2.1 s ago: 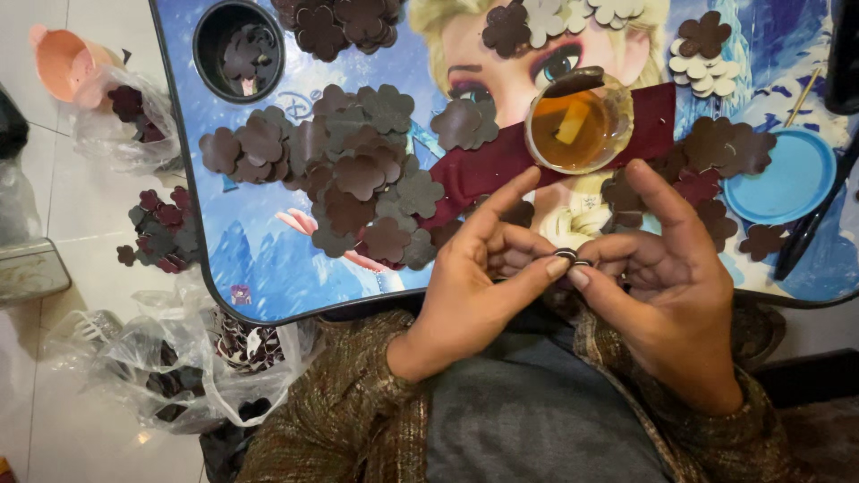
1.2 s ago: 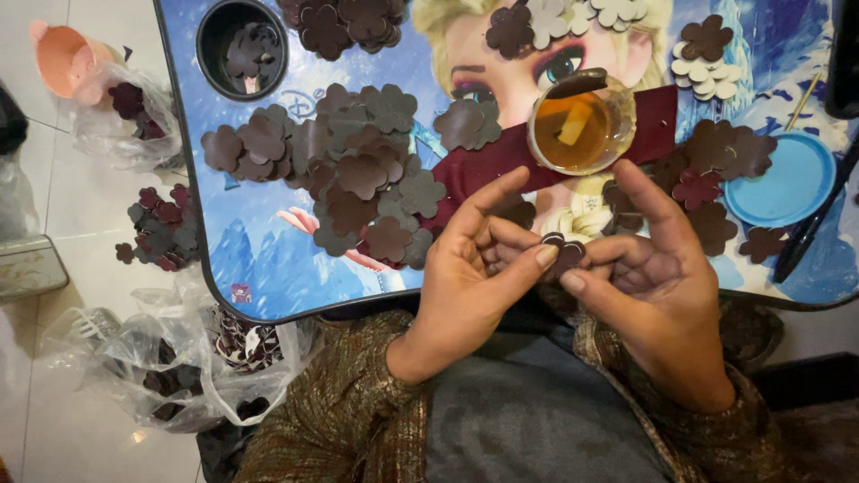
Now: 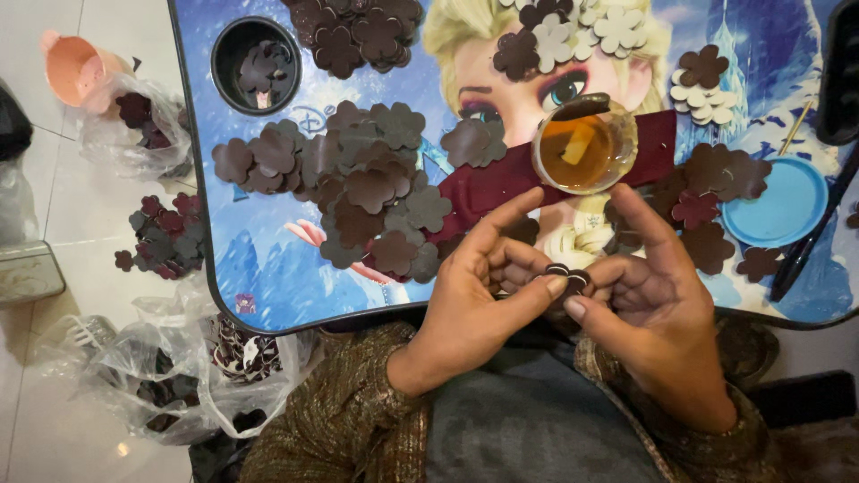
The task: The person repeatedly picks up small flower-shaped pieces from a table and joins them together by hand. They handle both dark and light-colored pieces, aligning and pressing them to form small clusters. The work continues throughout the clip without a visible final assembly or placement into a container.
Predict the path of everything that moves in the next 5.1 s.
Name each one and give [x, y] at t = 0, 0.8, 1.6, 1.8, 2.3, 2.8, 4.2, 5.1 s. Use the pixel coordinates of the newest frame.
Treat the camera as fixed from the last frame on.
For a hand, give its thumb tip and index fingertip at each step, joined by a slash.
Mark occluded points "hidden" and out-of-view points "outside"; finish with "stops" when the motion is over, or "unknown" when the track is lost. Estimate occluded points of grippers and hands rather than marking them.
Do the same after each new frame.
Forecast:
layered brown flower: [566, 280] outside hidden hidden hidden hidden hidden hidden
large brown flower cutout: hidden hidden hidden hidden hidden [632, 412] hidden [739, 411]
left hand: [553, 282]/[531, 195] outside [645, 388]/[650, 368] [582, 322]/[575, 300] [576, 332]/[578, 314] [588, 400]/[634, 389] [559, 324]/[559, 308] [659, 366]/[707, 333]
right hand: [575, 301]/[620, 191] outside [828, 330]/outside [824, 330]/outside [784, 333]/outside [780, 343]/outside outside [800, 319]/outside

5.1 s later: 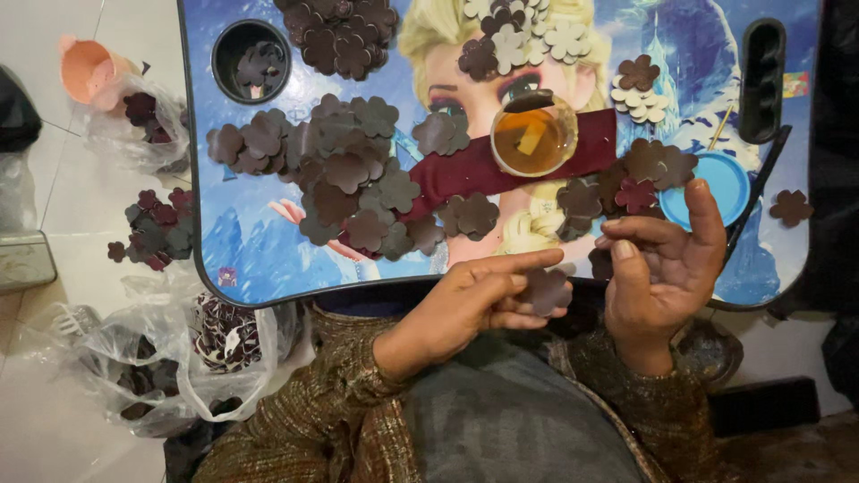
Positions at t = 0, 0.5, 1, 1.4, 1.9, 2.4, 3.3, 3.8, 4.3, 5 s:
large brown flower cutout: [546, 290] [530, 274] [501, 245] [471, 217] [450, 186] [426, 151] stops
small brown flower cutout with white back: [638, 72] [638, 72] [638, 72] [651, 72] [664, 77] [501, 204] [484, 208] [486, 208] [499, 218] [505, 231]
left hand: [515, 279]/[557, 255] [533, 291]/[549, 246] [492, 251]/[512, 231] [477, 231]/[483, 187] [478, 191]/[475, 139] [479, 194]/[481, 157] [460, 196]/[467, 158] [461, 202]/[468, 163] [468, 207]/[476, 163] [469, 224]/[423, 139]
right hand: [626, 242]/[698, 195] [617, 249]/[681, 198] [637, 200]/[669, 150] [647, 77]/outside [663, 64]/outside [536, 196]/[562, 124] [503, 190]/[534, 140] [513, 228]/[549, 182] [561, 255]/[565, 211] [530, 240]/[500, 218]

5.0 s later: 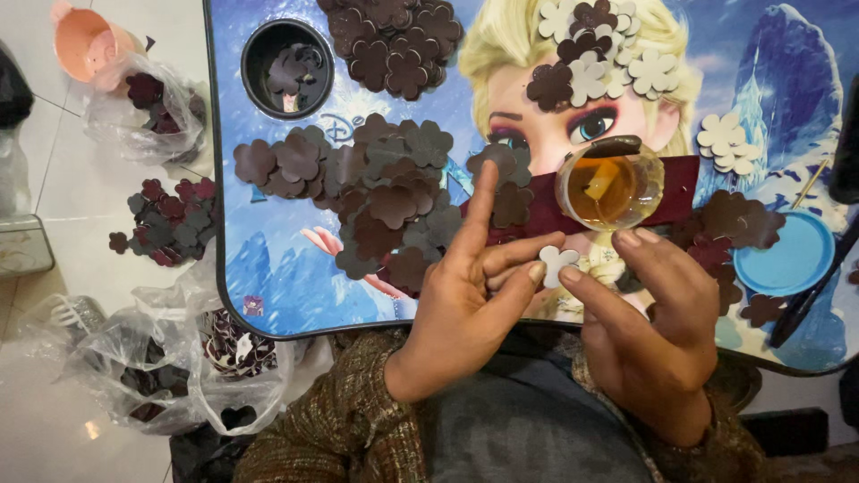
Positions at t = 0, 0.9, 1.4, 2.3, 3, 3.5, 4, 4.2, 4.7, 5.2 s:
small brown flower cutout with white back: [557, 266] [557, 274] [561, 287] [566, 325] [605, 292] [604, 291] [597, 292] [593, 294] stops
large brown flower cutout: [538, 258] [538, 258] [538, 258] [538, 258] [534, 267] [538, 264] [519, 250] [524, 254] [522, 266] [521, 268]
left hand: [532, 270]/[482, 169] [533, 268]/[493, 173] [533, 276]/[500, 179] [490, 280]/[490, 234] [525, 262]/[527, 254] [530, 261]/[528, 250] [510, 253]/[518, 239] [515, 253]/[518, 236] [523, 260]/[514, 247] [513, 264]/[505, 246]
right hand: [597, 291]/[573, 272] [590, 286]/[565, 266] [597, 289]/[615, 269] [596, 335]/[657, 313] [638, 303]/[740, 248] [638, 303]/[740, 241] [629, 304]/[726, 228] [626, 305]/[720, 235] [621, 307]/[716, 244] [622, 308]/[716, 244]

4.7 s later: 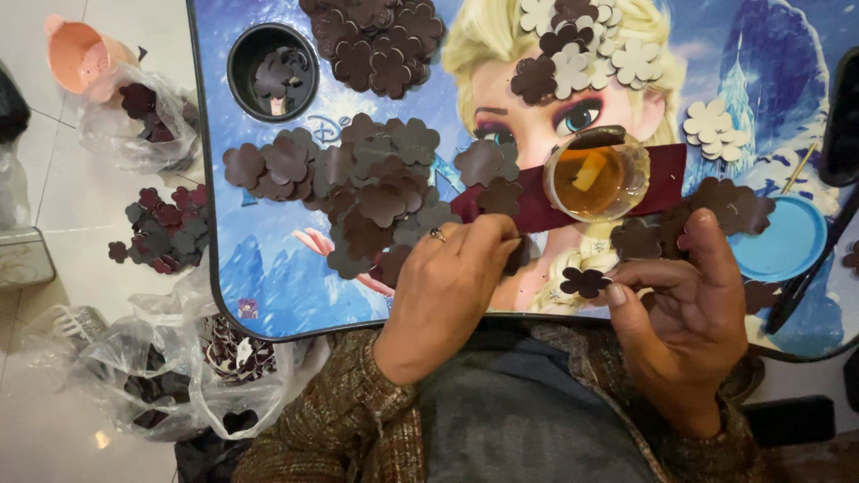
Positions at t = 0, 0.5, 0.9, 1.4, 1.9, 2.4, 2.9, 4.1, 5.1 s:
small brown flower cutout with white back: [585, 282] [586, 284] [586, 284] [599, 306] [564, 305] [557, 305] [554, 297] [562, 291] [564, 292]
large brown flower cutout: [514, 254] [514, 256] [528, 272] [544, 292] [558, 306] [553, 307] [553, 302] [561, 296] [562, 297]
left hand: [516, 248]/[506, 235] [505, 253]/[497, 235] [520, 256]/[506, 240] [527, 272]/[539, 229] [524, 259]/[551, 221] [519, 259]/[539, 218] [545, 302]/[533, 207] [544, 297]/[506, 195] [544, 300]/[505, 192]
right hand: [616, 293]/[709, 224] [618, 293]/[709, 224] [616, 294]/[709, 226] [633, 303]/[695, 221] [598, 310]/[648, 208] [588, 310]/[641, 208] [585, 308]/[643, 208] [575, 303]/[628, 208] [587, 309]/[635, 212]

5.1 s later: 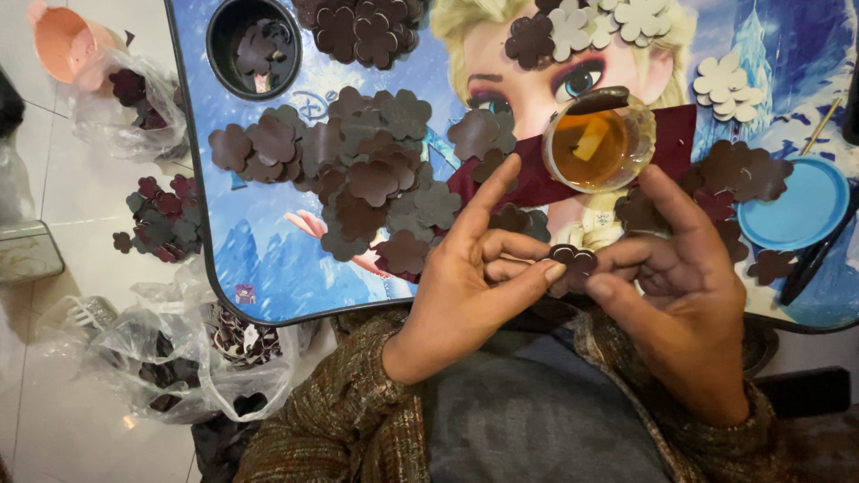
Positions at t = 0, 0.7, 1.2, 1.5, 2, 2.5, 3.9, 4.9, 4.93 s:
small brown flower cutout with white back: [572, 264] [580, 264] [591, 275] [589, 274] [582, 269] [572, 248] hidden hidden hidden
large brown flower cutout: [570, 270] [580, 268] [590, 279] [588, 278] [582, 273] [572, 251] hidden hidden hidden
small brown flower cutout with white back: hidden hidden hidden hidden hidden hidden [738, 69] [523, 231] [519, 232]
left hand: [551, 273]/[508, 161] [564, 292]/[530, 169] [570, 306]/[525, 167] [556, 289]/[498, 159] [564, 292]/[513, 160] [548, 256]/[516, 141] [527, 255]/[529, 226] [517, 240]/[522, 210] [515, 240]/[520, 210]
right hand: [597, 281]/[648, 177] [592, 278]/[646, 173] [600, 267]/[653, 170] [605, 272]/[661, 170] [607, 273]/[669, 175] [612, 267]/[686, 158] [735, 79]/outside [595, 201]/[634, 147] [590, 201]/[629, 148]

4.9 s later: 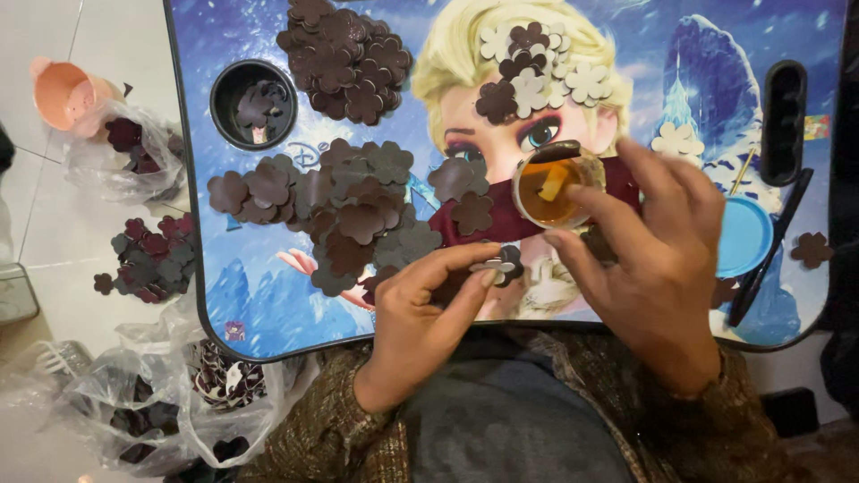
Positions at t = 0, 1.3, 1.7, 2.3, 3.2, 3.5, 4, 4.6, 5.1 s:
large brown flower cutout: [470, 213] [470, 213] [470, 213] [470, 213] [470, 213] [470, 213] [470, 213] [474, 211] [456, 197]
small brown flower cutout with white back: [491, 267] [505, 289] [513, 288] [511, 282] [510, 287] [510, 287] [511, 304] [538, 288] [556, 290]
left hand: [487, 274]/[491, 247] [483, 326]/[468, 328] [491, 324]/[489, 311] [500, 289]/[488, 219] [489, 287]/[453, 207] [486, 284]/[449, 205] [491, 298]/[484, 226] [474, 222]/[463, 201] [462, 266]/[455, 252]
right hand: [552, 238]/[581, 192] [655, 330]/[640, 298] [548, 333]/[617, 252] [549, 307]/[534, 286] [542, 305]/[513, 286] [562, 308]/[534, 291] [538, 307]/[546, 288] [560, 294]/[598, 255] [580, 296]/[635, 262]

